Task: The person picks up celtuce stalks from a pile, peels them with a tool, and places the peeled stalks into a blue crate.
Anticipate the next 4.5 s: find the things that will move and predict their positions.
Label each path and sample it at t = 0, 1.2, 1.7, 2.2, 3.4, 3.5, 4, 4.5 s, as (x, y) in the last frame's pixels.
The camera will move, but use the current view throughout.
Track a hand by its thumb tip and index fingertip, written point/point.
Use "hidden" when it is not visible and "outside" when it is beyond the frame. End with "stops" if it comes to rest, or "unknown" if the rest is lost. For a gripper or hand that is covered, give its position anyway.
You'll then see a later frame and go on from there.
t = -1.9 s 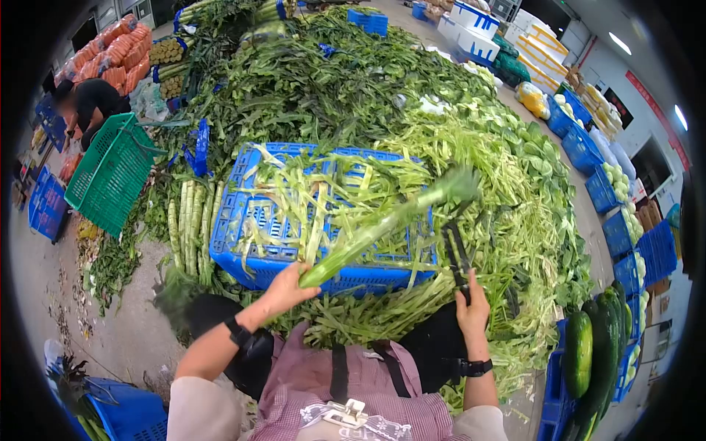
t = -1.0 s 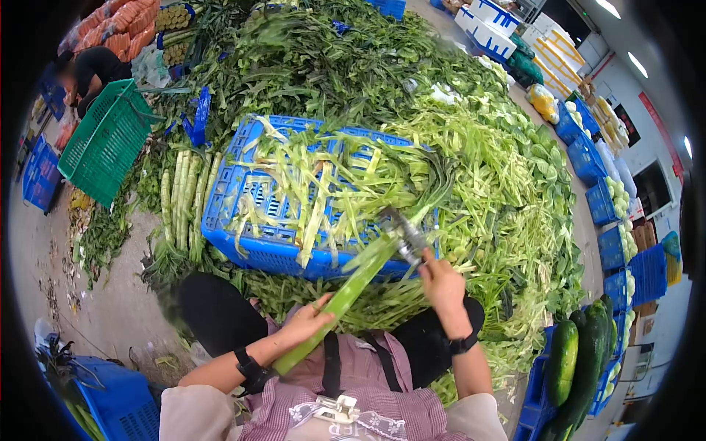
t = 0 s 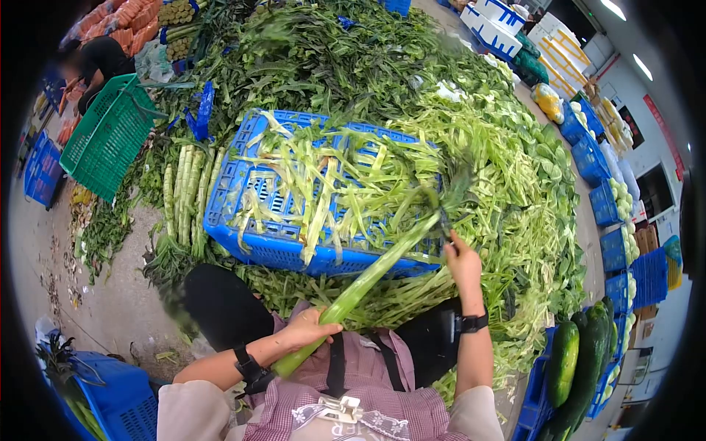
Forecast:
black peeling knife: (446, 224) (372, 266) (339, 292) (447, 234) (383, 256) (429, 231) (341, 295) (449, 253)
left hand: (343, 325)/(338, 322) (341, 331)/(343, 324) (335, 325)/(334, 315) (333, 320)/(329, 308) (342, 331)/(345, 318) (342, 330)/(345, 314) (339, 328)/(342, 314) (337, 330)/(329, 299)
right hand: (445, 247)/(452, 233) (407, 293)/(407, 273) (380, 309)/(375, 289) (439, 247)/(443, 237) (411, 282)/(410, 262) (436, 258)/(441, 241) (381, 310)/(377, 290) (444, 258)/(446, 249)

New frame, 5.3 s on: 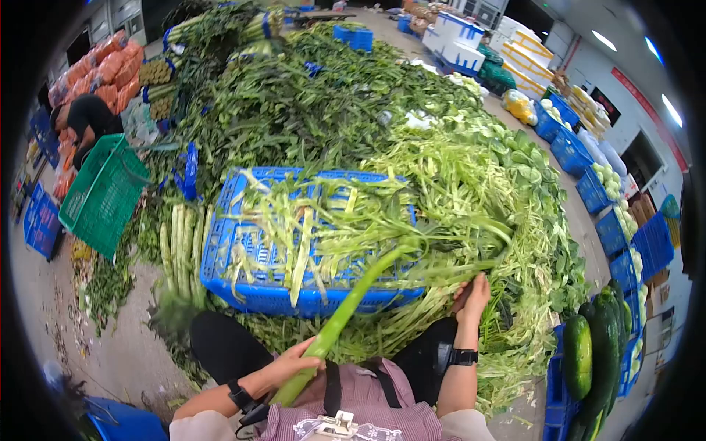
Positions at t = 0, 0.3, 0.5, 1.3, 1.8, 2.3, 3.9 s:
long leafy celtuce stalk: (344, 312) (353, 300) (370, 315) (316, 330) (316, 296) (317, 300) hidden
black peeling knife: (477, 273) (475, 263) (458, 241) (462, 216) (374, 333) (312, 348) hidden
left hand: (321, 364)/(326, 341) (314, 374)/(331, 363) (335, 382)/(345, 360) (271, 366)/(303, 373) (297, 323)/(319, 325) (294, 336)/(311, 337) unknown
right hand: (477, 274)/(473, 275) (460, 265)/(448, 263) (449, 255)/(432, 245) (448, 221)/(456, 216) (363, 339)/(370, 326) (349, 353)/(344, 341) (381, 301)/(384, 286)

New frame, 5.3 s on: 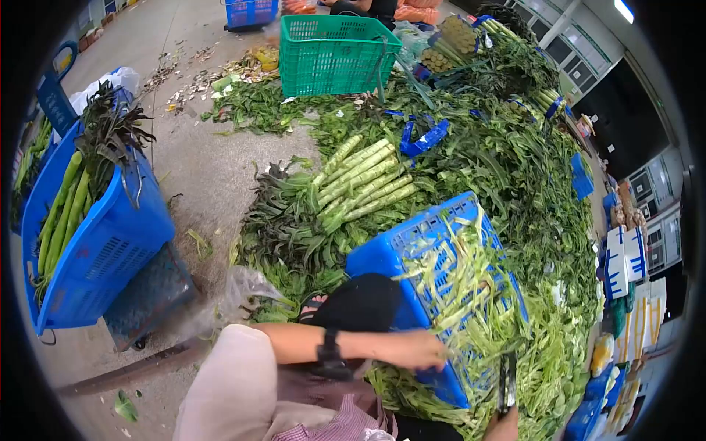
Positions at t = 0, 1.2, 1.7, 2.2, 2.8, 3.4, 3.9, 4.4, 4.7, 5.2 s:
black peeling knife: (507, 383) hidden (500, 394) (493, 393) (499, 406) (466, 388) (449, 390) (434, 388) (469, 383) (421, 388)

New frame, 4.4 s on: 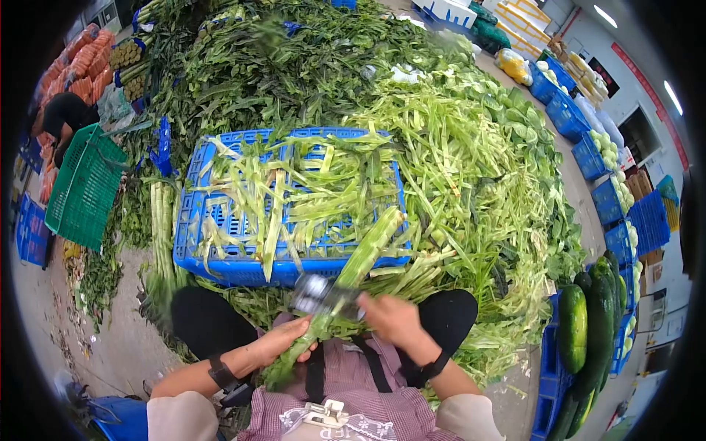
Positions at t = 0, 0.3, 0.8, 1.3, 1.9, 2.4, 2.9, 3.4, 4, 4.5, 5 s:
black peeling knife: (329, 299) (359, 254) (319, 312) (378, 239) (438, 221) (421, 229) (444, 224) (431, 224) (332, 291) (369, 254) (375, 243)
long leafy celtuce stalk: (339, 292) (342, 297) (341, 289) (343, 293) (345, 295) (347, 304) (350, 298) (342, 296) stops
left hand: (308, 323)/(320, 321) (311, 318)/(327, 312) (307, 321)/(320, 316) (311, 323)/(318, 310) (311, 323)/(319, 308) (313, 328)/(327, 329) (315, 320)/(329, 325) (308, 312)/(325, 324) (305, 307)/(316, 329) (310, 309)/(327, 313) (311, 312)/(318, 300)
right hand: (381, 307)/(372, 292) (391, 284)/(392, 265) (373, 314)/(365, 298) (406, 276)/(406, 262) (433, 258)/(438, 245) (432, 267)/(435, 254) (442, 263)/(445, 250) (437, 263)/(443, 248) (376, 308)/(372, 291) (403, 280)/(406, 264) (401, 278)/(402, 261)

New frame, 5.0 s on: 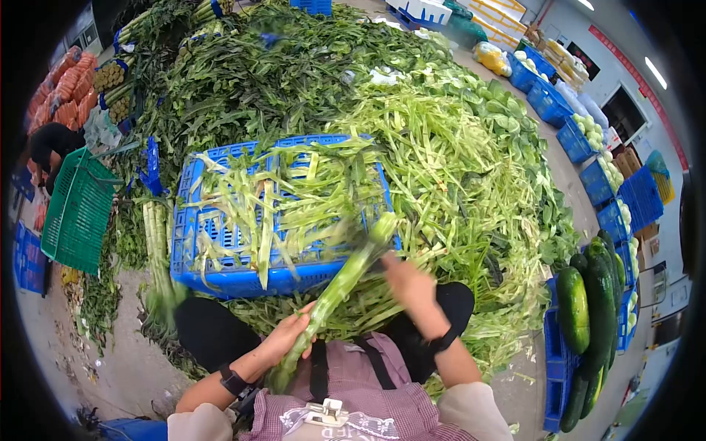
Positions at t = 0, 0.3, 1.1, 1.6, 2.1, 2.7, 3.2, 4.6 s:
black peeling knife: (365, 243) (353, 266) (435, 215) (424, 216) (383, 229) (413, 239) (451, 259) (360, 229)
long leafy celtuce stalk: (333, 295) (333, 298) (336, 301) (330, 301) (327, 303) (294, 284) (312, 184) (336, 288)
left hand: (309, 314)/(315, 303) (306, 313)/(322, 327) (302, 322)/(317, 338) (292, 326)/(309, 340) (292, 324)/(308, 338) (266, 291)/(284, 309) (260, 232)/(256, 204) (322, 321)/(317, 303)
right hand: (393, 274)/(394, 258) (391, 289)/(389, 273) (438, 246)/(443, 236) (431, 246)/(431, 247) (402, 255)/(403, 260) (416, 251)/(419, 255) (442, 259)/(453, 246) (385, 264)/(385, 247)

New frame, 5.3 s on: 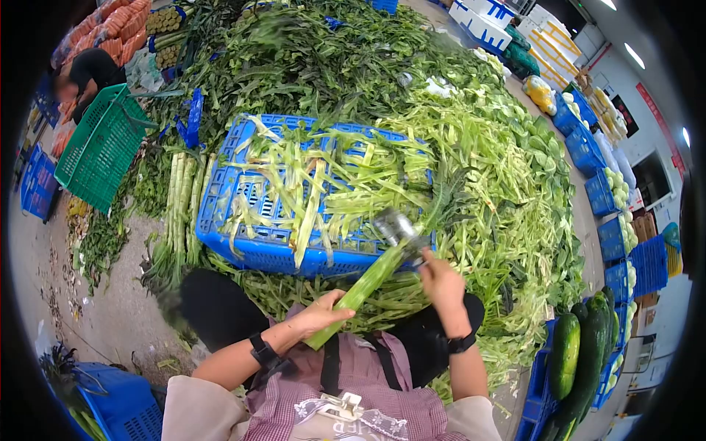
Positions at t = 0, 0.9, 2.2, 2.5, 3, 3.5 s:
black peeling knife: (402, 236) (408, 231) (364, 273) (405, 246) (461, 232) (534, 227)
long leafy celtuce stalk: (370, 281) (368, 278) (376, 278) (370, 280) (374, 272) (396, 257)
left hand: (355, 312)/(352, 301) (348, 311)/(347, 294) (352, 309)/(357, 306) (358, 316)/(359, 297) (356, 312)/(350, 281) (346, 320)/(366, 319)
right hand: (418, 272)/(422, 254) (419, 260)/(422, 243) (405, 292)/(405, 273) (420, 279)/(424, 263) (459, 252)/(464, 239) (497, 236)/(489, 233)

